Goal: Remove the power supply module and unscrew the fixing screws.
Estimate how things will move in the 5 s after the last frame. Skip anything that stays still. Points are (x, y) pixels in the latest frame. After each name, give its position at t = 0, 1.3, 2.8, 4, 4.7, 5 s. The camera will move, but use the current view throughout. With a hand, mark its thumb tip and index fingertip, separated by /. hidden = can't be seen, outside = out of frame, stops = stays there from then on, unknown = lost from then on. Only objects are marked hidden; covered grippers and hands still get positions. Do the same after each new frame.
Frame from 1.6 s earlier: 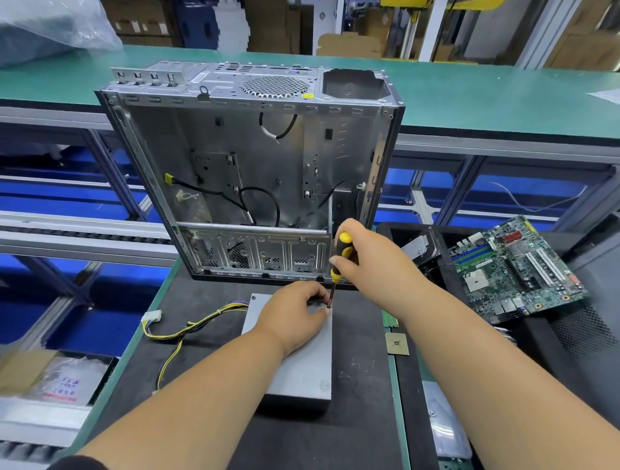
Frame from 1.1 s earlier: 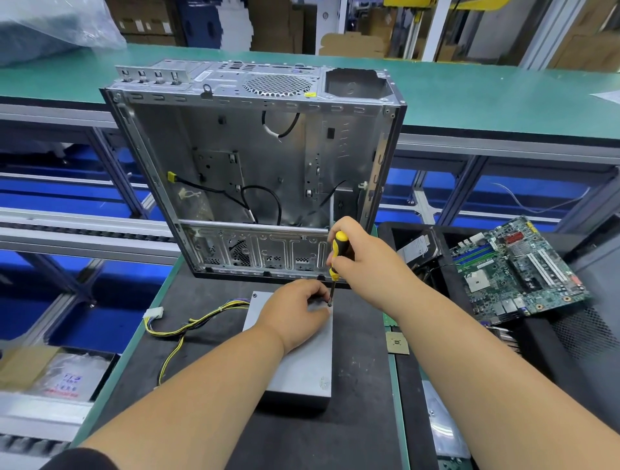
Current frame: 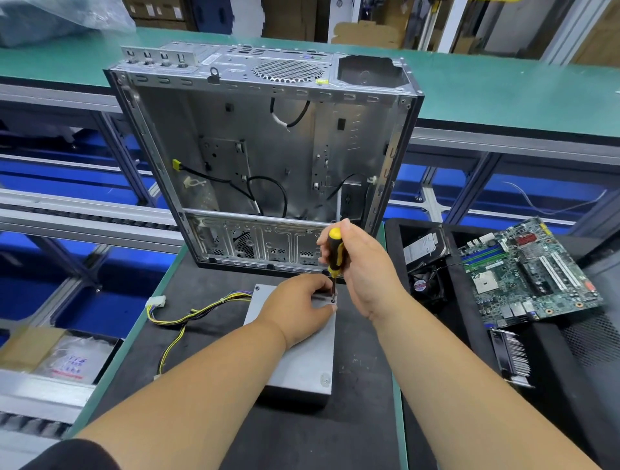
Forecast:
right hand: (340, 223)/(318, 246) (338, 221)/(335, 238) (329, 231)/(318, 243) (334, 228)/(333, 245) (334, 223)/(329, 238) (344, 211)/(324, 241)

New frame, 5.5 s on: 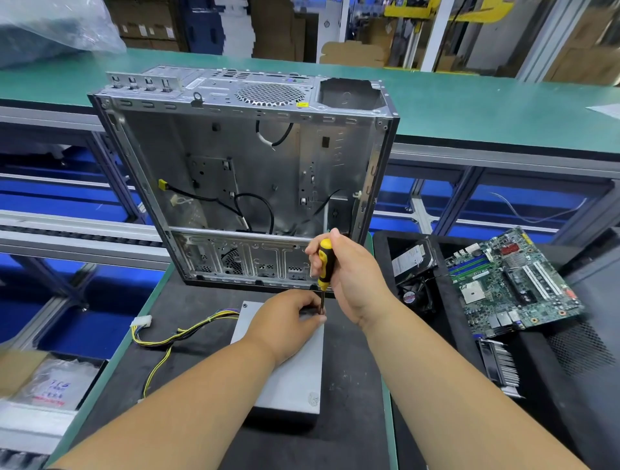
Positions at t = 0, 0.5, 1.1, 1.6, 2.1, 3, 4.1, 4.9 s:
right hand: (328, 231)/(305, 255) (330, 241)/(310, 249) (328, 240)/(309, 247) (322, 242)/(313, 253) (321, 243)/(323, 252) (323, 242)/(321, 255) (326, 236)/(318, 253) (325, 243)/(322, 251)

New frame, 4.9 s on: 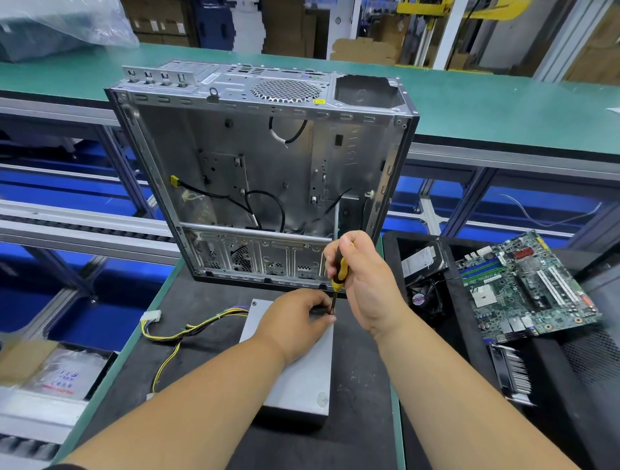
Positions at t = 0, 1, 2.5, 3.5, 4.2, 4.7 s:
yellow and black screwdriver: (339, 275) (342, 271) (524, 352) (378, 324) (325, 366) (236, 369)
left hand: (332, 316)/(331, 314) (331, 317)/(333, 311) (449, 409)/(460, 412) (311, 357)/(321, 356) (243, 389)/(252, 377) (219, 399)/(222, 383)
right hand: (339, 243)/(335, 251) (356, 232)/(323, 251) (520, 319)/(517, 338) (376, 295)/(378, 311) (324, 331)/(324, 355) (235, 334)/(238, 348)

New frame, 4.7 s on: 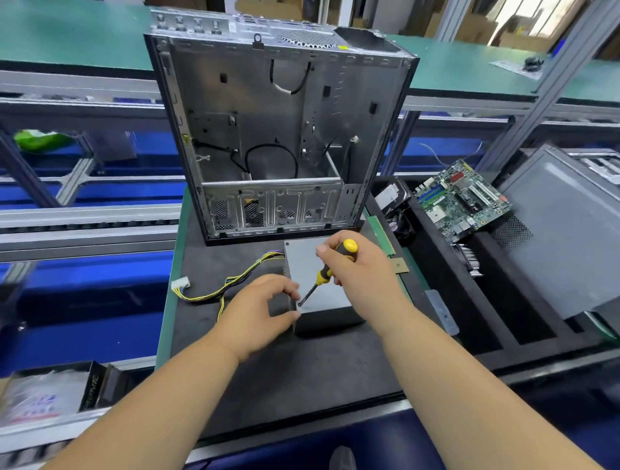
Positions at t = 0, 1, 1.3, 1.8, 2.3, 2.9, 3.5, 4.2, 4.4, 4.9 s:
yellow and black screwdriver: (327, 271) (323, 268) (316, 262) (310, 266) (305, 263) (311, 263) (307, 263) (306, 267) (304, 264) (303, 261)
left hand: (296, 315)/(297, 301) (306, 308)/(302, 304) (305, 306)/(298, 304) (304, 308)/(298, 304) (304, 308)/(298, 304) (305, 309)/(298, 305) (304, 309)/(298, 307) (306, 307)/(305, 291) (307, 306)/(303, 285) (309, 309)/(308, 294)
right hand: (320, 246)/(323, 257) (313, 247)/(317, 255) (306, 259)/(306, 233) (311, 234)/(311, 244) (313, 226)/(287, 241) (320, 221)/(303, 246) (311, 228)/(303, 242) (311, 232)/(307, 244) (314, 224)/(294, 243) (312, 225)/(306, 236)

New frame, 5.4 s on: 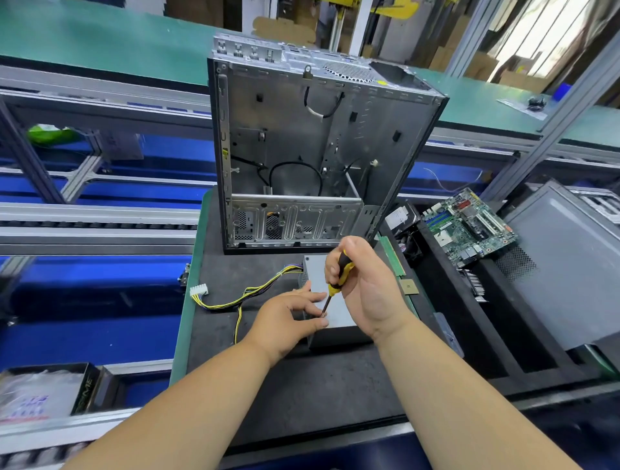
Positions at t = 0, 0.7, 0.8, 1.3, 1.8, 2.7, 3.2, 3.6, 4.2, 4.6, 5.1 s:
yellow and black screwdriver: (337, 281) (341, 282) (340, 279) (346, 283) (353, 283) (347, 279) stops

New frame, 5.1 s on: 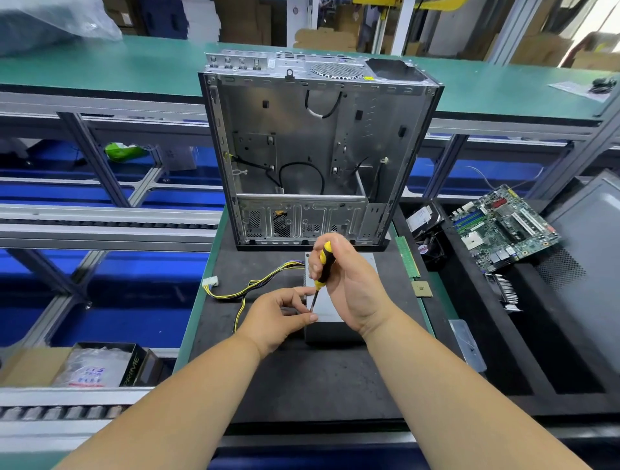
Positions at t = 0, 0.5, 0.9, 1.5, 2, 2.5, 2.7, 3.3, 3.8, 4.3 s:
yellow and black screwdriver: (323, 272) (324, 274) (325, 274) (331, 268) (327, 269) (323, 272) (324, 276) (325, 275) (328, 274) (396, 246)
left hand: (316, 319)/(306, 317) (316, 320)/(306, 318) (315, 317)/(312, 309) (314, 311)/(313, 307) (312, 315)/(310, 312) (312, 317)/(311, 312) (314, 317)/(312, 312) (314, 318)/(314, 310) (314, 313)/(308, 311) (332, 289)/(336, 286)
right hand: (331, 239)/(317, 254) (338, 231)/(312, 263) (330, 241)/(324, 258) (348, 224)/(324, 252) (329, 237)/(335, 260) (317, 258)/(335, 261) (317, 263)/(334, 263) (320, 270)/(327, 258) (329, 269)/(331, 260) (409, 227)/(411, 244)

